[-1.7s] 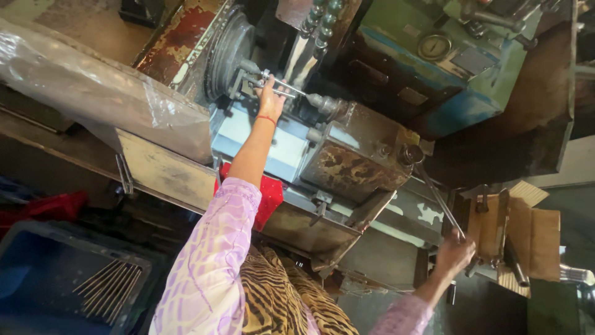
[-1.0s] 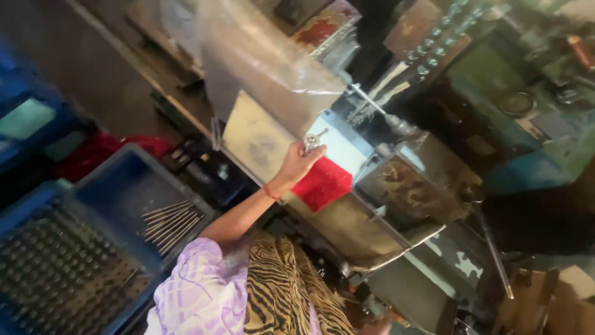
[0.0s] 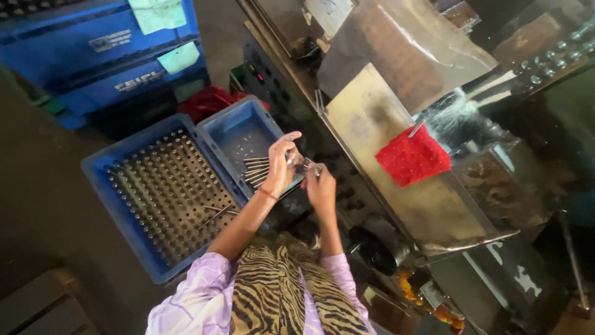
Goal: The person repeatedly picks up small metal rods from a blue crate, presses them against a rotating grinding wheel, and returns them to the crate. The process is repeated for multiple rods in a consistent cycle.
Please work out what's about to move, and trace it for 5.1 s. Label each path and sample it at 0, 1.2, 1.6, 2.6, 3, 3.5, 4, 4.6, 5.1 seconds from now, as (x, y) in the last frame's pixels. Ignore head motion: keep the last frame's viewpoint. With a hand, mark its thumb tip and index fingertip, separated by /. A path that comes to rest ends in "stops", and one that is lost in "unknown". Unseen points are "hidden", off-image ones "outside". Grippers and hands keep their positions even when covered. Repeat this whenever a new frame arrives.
steel drive dog clamp: (290, 156) (258, 157) (273, 164) (288, 147) (282, 161) (266, 165) (289, 161) (324, 184) (322, 201)
small steel rod: (303, 166) (284, 172) (290, 172) (284, 149) (278, 163) (257, 167) (284, 161) (256, 188) hidden
small steel snap gauge: (310, 167) (303, 183) (303, 182) (448, 186) hidden hidden hidden hidden hidden
left hand: (292, 144)/(299, 137) (261, 142)/(265, 140) (272, 147)/(269, 152) (299, 149)/(288, 151) (295, 160)/(290, 171) (276, 156)/(269, 170) (295, 164)/(292, 165) (256, 189)/(257, 188) (221, 199)/(221, 200)
right hand: (312, 166)/(309, 168) (307, 181)/(305, 183) (299, 180)/(304, 182) (441, 179)/(445, 181) (306, 175)/(299, 183) (291, 169)/(283, 167) (298, 171)/(299, 168) (332, 196)/(334, 195) (329, 213)/(331, 210)

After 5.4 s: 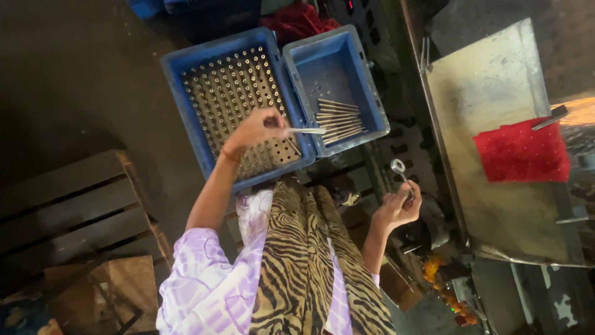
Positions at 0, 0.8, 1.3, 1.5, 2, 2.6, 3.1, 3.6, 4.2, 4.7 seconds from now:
steel drive dog clamp: (400, 169) (395, 157) (421, 170) (427, 177) (479, 194) outside outside outside outside outside
small steel rod: (305, 131) (387, 152) (430, 169) (395, 180) (500, 190) outside outside outside outside outside
left hand: (290, 133)/(286, 131) (394, 161)/(397, 149) (435, 182)/(434, 169) (437, 185)/(429, 181) (502, 208)/(493, 196) outside outside outside outside outside
right hand: (406, 183)/(408, 180) (405, 173)/(405, 167) (440, 190)/(420, 193) (432, 193)/(432, 197) (476, 212)/(475, 210) outside outside outside outside outside

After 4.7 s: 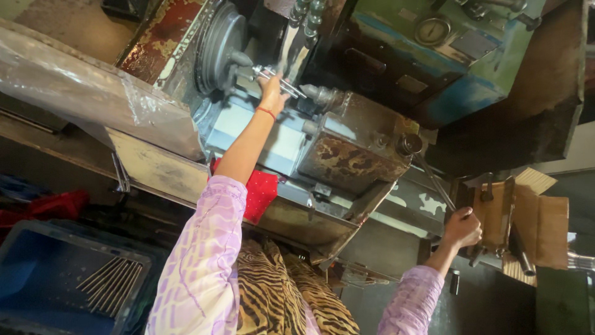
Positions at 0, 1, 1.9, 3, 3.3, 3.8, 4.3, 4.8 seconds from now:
long steel tailstock lever: (439, 188) (440, 190) (440, 202) stops
steel drive dog clamp: (259, 72) (256, 66) (205, 93) hidden hidden hidden hidden hidden
steel drive dog clamp: (264, 77) (246, 72) (153, 215) outside outside outside outside outside
small steel rod: (283, 88) (268, 80) (150, 218) outside outside outside outside outside
small steel rod: (286, 85) (280, 78) (235, 109) hidden hidden hidden hidden hidden
small steel snap gauge: hidden hidden hidden outside outside outside (226, 303) (286, 234)
left hand: (284, 65)/(269, 61) (274, 60)/(256, 56) (172, 212)/(168, 220) outside/(16, 334) outside outside outside outside
right hand: (472, 203)/(463, 213) (453, 222)/(467, 220) (362, 252)/(362, 253) outside outside outside (227, 301)/(216, 293) (276, 228)/(293, 229)

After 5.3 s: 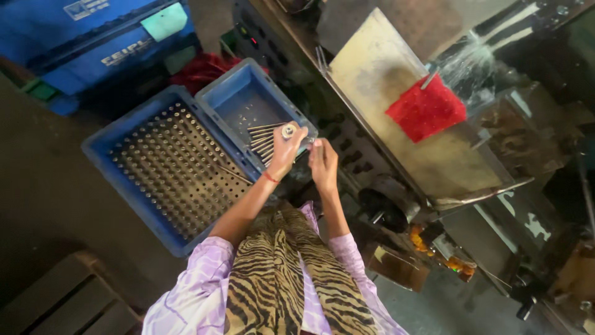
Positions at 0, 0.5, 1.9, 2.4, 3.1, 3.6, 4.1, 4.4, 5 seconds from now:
steel drive dog clamp: (294, 134) (285, 141) (329, 171) (297, 151) (328, 155) (340, 155) (349, 164) (364, 165) (427, 143)
small steel rod: (287, 133) (277, 143) hidden hidden hidden hidden hidden hidden hidden
small steel rod: (234, 174) (234, 174) (229, 179) (286, 154) (318, 153) (311, 180) (340, 161) (356, 162) (394, 154)
left hand: (305, 128)/(297, 141) (294, 131)/(284, 142) (239, 174)/(243, 161) (286, 152)/(286, 138) (336, 165)/(333, 156) (349, 154)/(343, 156) (362, 169)/(355, 164) (378, 172)/(371, 166) (443, 142)/(433, 141)
right hand: (317, 140)/(309, 148) (311, 138)/(301, 140) (340, 181)/(340, 177) (315, 162)/(314, 157) (352, 165)/(338, 179) (352, 171)/(357, 173) (360, 178)/(362, 177) (374, 183)/(375, 180) (429, 171)/(438, 181)

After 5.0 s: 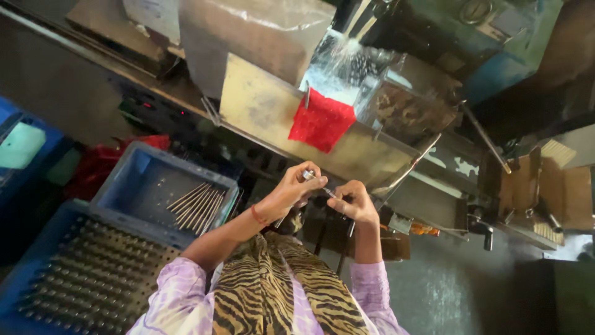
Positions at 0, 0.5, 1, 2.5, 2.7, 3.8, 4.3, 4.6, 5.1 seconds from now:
steel drive dog clamp: hidden hidden hidden (347, 23) (344, 24) outside (288, 100) (227, 161) (181, 205)
steel drive dog clamp: (315, 181) (393, 111) (353, 34) (353, 19) (350, 21) hidden (338, 16) hidden hidden
small steel rod: hidden hidden hidden (361, 35) (359, 35) (370, 6) (284, 105) (223, 165) (173, 208)
small steel rod: (290, 205) (373, 122) (349, 66) (356, 47) (353, 47) (348, 41) (348, 41) (348, 41) hidden
left hand: (324, 179)/(317, 180) (399, 107)/(396, 111) (369, 19)/(365, 21) (370, 21)/(359, 15) (366, 21)/(353, 15) outside (301, 100)/(289, 106) (239, 155)/(226, 167) (188, 194)/(189, 205)
right hand: (329, 203)/(343, 206) (403, 135)/(406, 140) (509, 131)/(507, 145) (515, 132)/(510, 144) (516, 133)/(506, 145) (446, 212)/(438, 211) (399, 211)/(396, 214) (293, 175)/(288, 182) (208, 193)/(207, 204)

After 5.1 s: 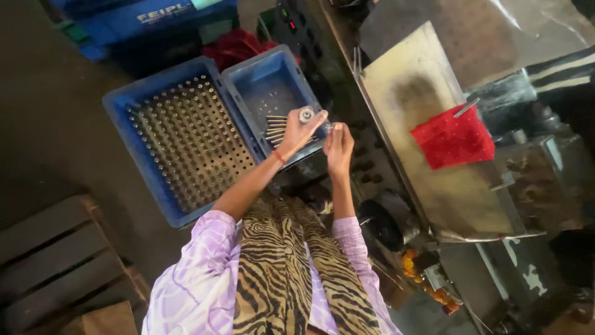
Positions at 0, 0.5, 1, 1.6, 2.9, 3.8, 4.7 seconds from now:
steel drive dog clamp: (312, 118) (299, 119) (367, 111) (349, 165) (332, 168) (312, 167) (333, 189)
small steel rod: (305, 116) (291, 117) (291, 144) hidden hidden hidden hidden
small steel rod: hidden hidden hidden (165, 167) (202, 156) (220, 152) (220, 152)
small steel rod: hidden hidden hidden hidden hidden (185, 156) (326, 190)
left hand: (325, 113)/(317, 123) (311, 106)/(300, 116) (305, 135)/(302, 136) (167, 171)/(168, 172) (176, 167)/(172, 165) (174, 145)/(183, 147) (328, 201)/(336, 186)
right hand: (340, 125)/(330, 133) (314, 127)/(317, 118) (370, 131)/(370, 130) (356, 177)/(358, 175) (339, 180)/(342, 178) (321, 179)/(325, 174) (349, 183)/(344, 203)

